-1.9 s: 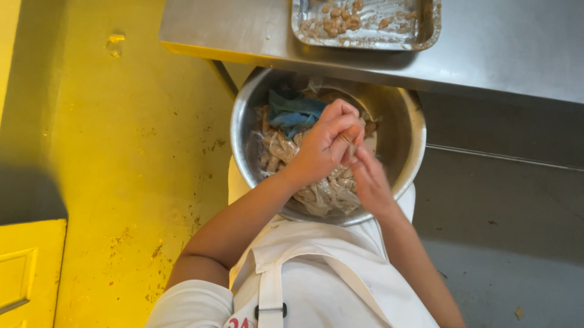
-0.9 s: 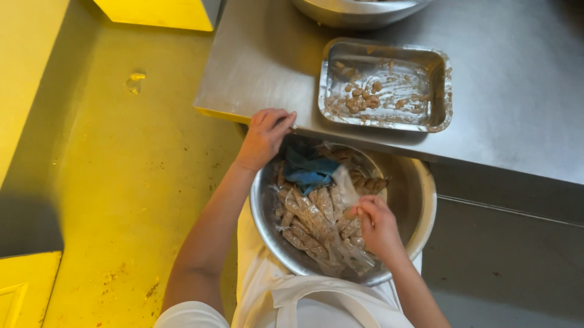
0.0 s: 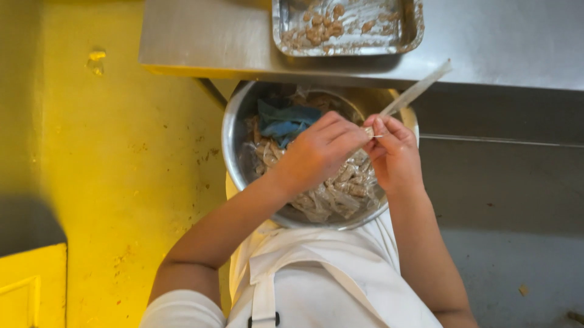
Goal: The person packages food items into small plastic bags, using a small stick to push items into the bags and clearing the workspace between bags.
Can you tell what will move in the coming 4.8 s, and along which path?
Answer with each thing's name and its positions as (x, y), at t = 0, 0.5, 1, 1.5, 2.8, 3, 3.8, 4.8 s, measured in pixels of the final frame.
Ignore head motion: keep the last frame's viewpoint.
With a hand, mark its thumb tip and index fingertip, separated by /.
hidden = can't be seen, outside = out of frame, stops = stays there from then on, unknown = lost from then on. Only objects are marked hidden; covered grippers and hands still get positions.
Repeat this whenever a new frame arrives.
blue cloth: (287, 122) (287, 122) (287, 122) (287, 122) (287, 122) (287, 122) (296, 116) (309, 113)
small thin stick: (376, 137) (257, 30) stops
small filled plastic bag: (379, 123) (368, 147) (369, 140) (363, 144) (337, 185) (335, 181) (335, 181) hidden
left hand: (357, 136)/(366, 136) (278, 54)/(279, 49) (343, 129)/(355, 127) (367, 171)/(367, 186) (331, 189)/(330, 188) (328, 187)/(333, 184) (301, 137)/(298, 123) (341, 153)/(339, 131)
right hand: (376, 123)/(369, 124) (377, 131)/(373, 144) (366, 159)/(356, 164) (373, 145)/(369, 149) (337, 189)/(341, 187) (340, 189)/(337, 190) (337, 173)/(330, 172) (345, 165)/(348, 158)

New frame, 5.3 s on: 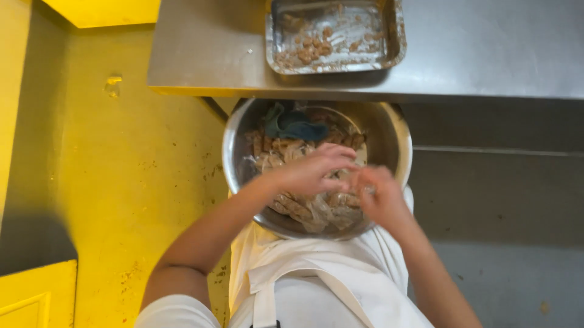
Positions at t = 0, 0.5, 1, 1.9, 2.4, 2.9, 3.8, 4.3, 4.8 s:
blue cloth: (294, 125) (294, 125) (294, 125) (294, 125) (294, 125) (294, 125) (294, 125) (306, 155) (296, 133)
small filled plastic bag: (354, 175) (338, 174) (341, 176) (411, 160) (330, 157) (341, 162) (337, 175) (336, 144) (317, 124)
left hand: (344, 187)/(357, 165) (330, 113)/(338, 126) (315, 130)/(321, 115) (302, 66)/(316, 49) (336, 171)/(341, 180) (335, 171)/(334, 165) (332, 176)/(331, 174) (320, 153)/(315, 137) (306, 120)/(302, 107)
right hand: (358, 186)/(358, 183) (348, 161)/(342, 166) (344, 175)/(339, 183) (425, 170)/(410, 177) (333, 159)/(335, 157) (339, 170)/(340, 166) (331, 183)/(327, 181) (335, 150)/(330, 153) (327, 135)/(320, 138)

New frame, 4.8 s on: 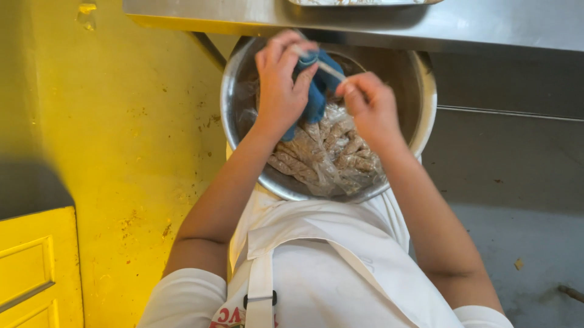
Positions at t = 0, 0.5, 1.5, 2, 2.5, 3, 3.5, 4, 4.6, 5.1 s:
blue cloth: (314, 87) (297, 88) stops
small filled plastic bag: hidden hidden (361, 139) (359, 131) (417, 119) (349, 122) (365, 115) (372, 131) (377, 134) (362, 147)
right hand: (347, 91)/(338, 94) (350, 161)/(352, 160) (369, 134)/(356, 135) (358, 140)/(357, 147) (424, 121)/(408, 130) (372, 128)/(371, 131) (378, 100)/(370, 103) (364, 139)/(366, 139) (372, 139)/(373, 137) (365, 149)/(369, 145)

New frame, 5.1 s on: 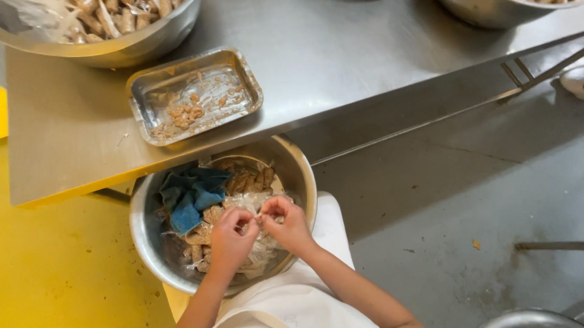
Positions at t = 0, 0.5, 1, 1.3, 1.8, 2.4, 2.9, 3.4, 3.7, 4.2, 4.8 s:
blue cloth: (192, 194) (192, 194) (192, 194) (192, 194) (192, 194) (192, 194) (192, 194) (191, 193) (214, 198) (222, 192) (213, 198)
small filled plastic bag: (259, 216) (263, 218) (267, 220) (261, 223) (256, 227) (256, 224) (256, 235) (267, 219) (257, 198) (244, 182) hidden
left hand: (255, 222)/(255, 224) (261, 226)/(263, 221) (264, 230)/(265, 229) (261, 231)/(259, 235) (252, 232)/(259, 227) (253, 225)/(256, 222) (243, 209)/(243, 207) (223, 203)/(213, 190) (236, 211)/(227, 201) (234, 174)/(231, 172) (197, 132)/(167, 100)
right hand: (264, 216)/(264, 212) (265, 223)/(262, 222) (267, 222)/(264, 216) (265, 222)/(265, 218) (258, 230)/(254, 227) (256, 223)/(253, 221) (252, 224)/(249, 225) (267, 204)/(259, 211) (268, 203)/(262, 209) (257, 189)/(253, 194) (300, 237)/(301, 232)

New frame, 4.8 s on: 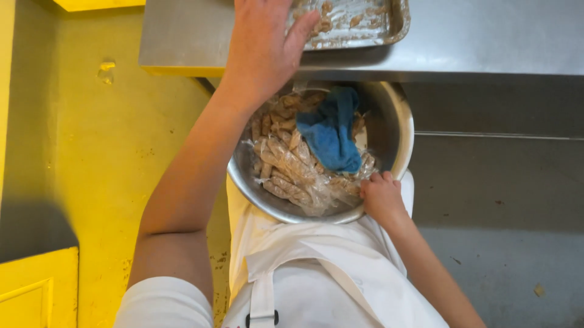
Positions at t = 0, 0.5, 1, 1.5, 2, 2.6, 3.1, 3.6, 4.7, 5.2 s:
small filled plastic bag: (367, 173) (365, 157) (357, 151) (327, 144) (348, 134) (363, 104) (352, 126) (347, 168) (335, 162) (344, 155)
left hand: (333, 36)/outside (363, 164)/(371, 162) (358, 139)/(369, 147) (315, 108)/(317, 120) (248, 68)/(253, 63) (347, 114)/(345, 115) (300, 52)/(307, 44) (344, 167)/(338, 159) (328, 132)/(333, 142) (339, 169)/(343, 162)
right hand: (363, 196)/(366, 192) (385, 153)/(365, 163) (355, 152)/(346, 144) (339, 158)/(332, 167) (355, 140)/(348, 144) (361, 109)/(357, 107) (354, 131)/(347, 139) (347, 164)/(345, 165) (347, 138)/(344, 143) (345, 166)/(343, 164)

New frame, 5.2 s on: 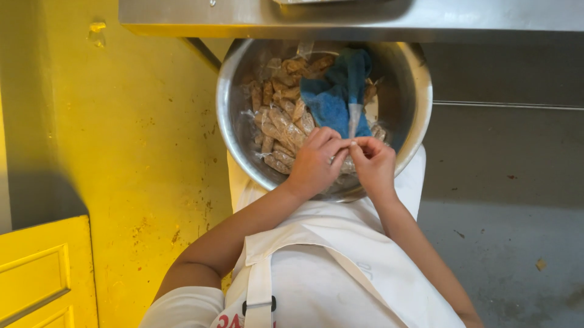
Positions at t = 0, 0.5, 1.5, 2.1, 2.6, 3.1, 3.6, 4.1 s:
blue cloth: (338, 94) (338, 94) (338, 94) (364, 96) (360, 88) (347, 77) stops
small filled plastic bag: (352, 135) (347, 145) (367, 139) (389, 114) (384, 103) hidden hidden hidden
small filled plastic bag: hidden hidden hidden hidden hidden (339, 128) (368, 114) (347, 141)
left hand: (347, 151)/(351, 143) (341, 148)/(341, 142) (367, 132)/(372, 136) (368, 128)/(366, 107) (362, 74)/(359, 50) unknown
right hand: (353, 146)/(351, 144) (347, 144)/(354, 137) (366, 139)/(362, 133) (375, 133)/(368, 130) (391, 94)/(381, 94) (335, 150)/(327, 139) (361, 138)/(361, 131) (354, 131)/(347, 136)

